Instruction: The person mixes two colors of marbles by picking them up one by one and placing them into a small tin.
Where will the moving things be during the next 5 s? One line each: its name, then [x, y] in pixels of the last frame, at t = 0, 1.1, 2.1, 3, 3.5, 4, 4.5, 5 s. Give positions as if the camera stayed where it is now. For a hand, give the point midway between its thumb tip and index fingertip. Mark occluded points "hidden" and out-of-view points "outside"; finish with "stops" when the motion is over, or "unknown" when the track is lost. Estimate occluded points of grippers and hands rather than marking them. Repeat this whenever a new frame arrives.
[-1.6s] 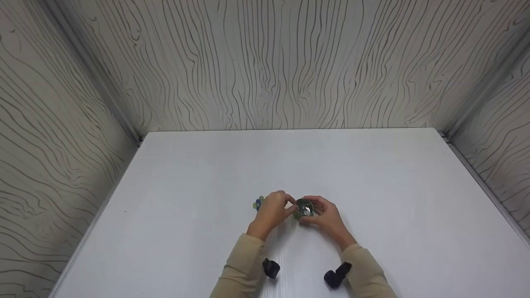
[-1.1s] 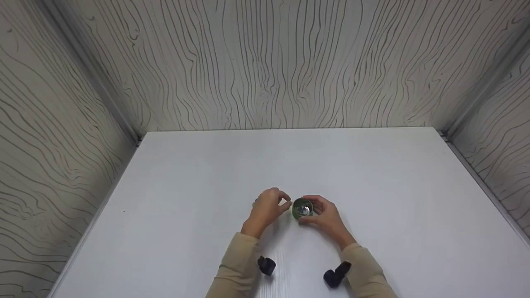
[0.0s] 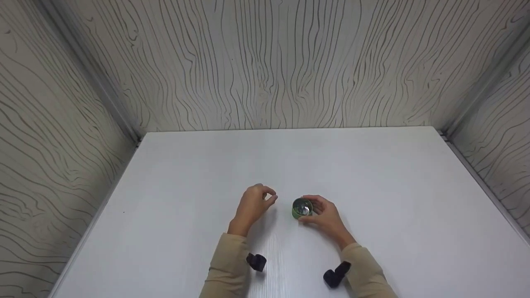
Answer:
left hand: [283, 203] [267, 206] [259, 209] stops

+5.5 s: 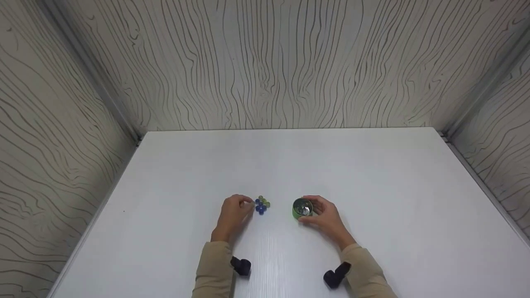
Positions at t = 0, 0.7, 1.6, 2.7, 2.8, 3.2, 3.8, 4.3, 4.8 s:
yellow-green glass marble: [253, 204] [257, 201] [263, 200] [275, 203] [276, 203] [281, 203] [286, 205] [290, 207] [293, 208]
left hand: [259, 211] [263, 209] [270, 210] [281, 211] [282, 211] [287, 211] [291, 212] [296, 214] [299, 215]

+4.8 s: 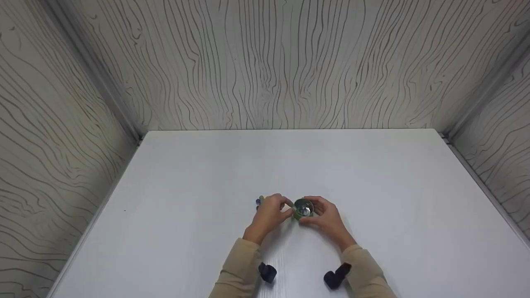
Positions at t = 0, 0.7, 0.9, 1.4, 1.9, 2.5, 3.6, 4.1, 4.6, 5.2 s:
left hand: [299, 215] [300, 216] [301, 215] [303, 215] [301, 215] [299, 214] [290, 213] [284, 213] [279, 212] [274, 210]

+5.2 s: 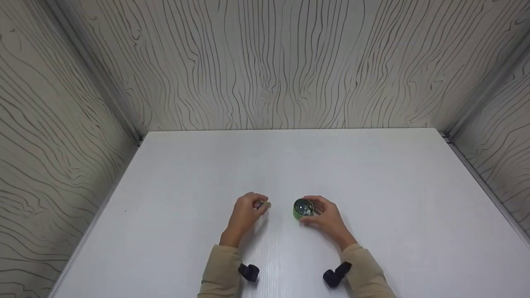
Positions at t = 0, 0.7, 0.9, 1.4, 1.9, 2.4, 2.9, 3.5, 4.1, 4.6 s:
left hand: [274, 210] [267, 211] [266, 211] stops

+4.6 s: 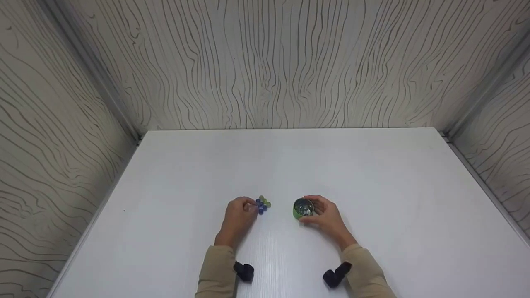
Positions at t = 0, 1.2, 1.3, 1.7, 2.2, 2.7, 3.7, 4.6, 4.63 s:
blue glass marble: [257, 206] [264, 203] [266, 203] [272, 201] [280, 203] [289, 207] [295, 207] [300, 208] [300, 208]
left hand: [263, 213] [270, 211] [271, 211] [277, 209] [286, 211] [295, 214] [301, 215] [305, 218] [305, 218]

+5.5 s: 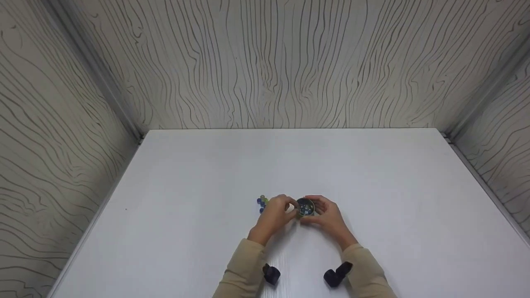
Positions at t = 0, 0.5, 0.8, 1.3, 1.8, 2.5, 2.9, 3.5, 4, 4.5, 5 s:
left hand: [303, 216] [297, 215] [293, 214] [283, 212] [278, 211] [274, 211] [271, 212] [267, 214] stops

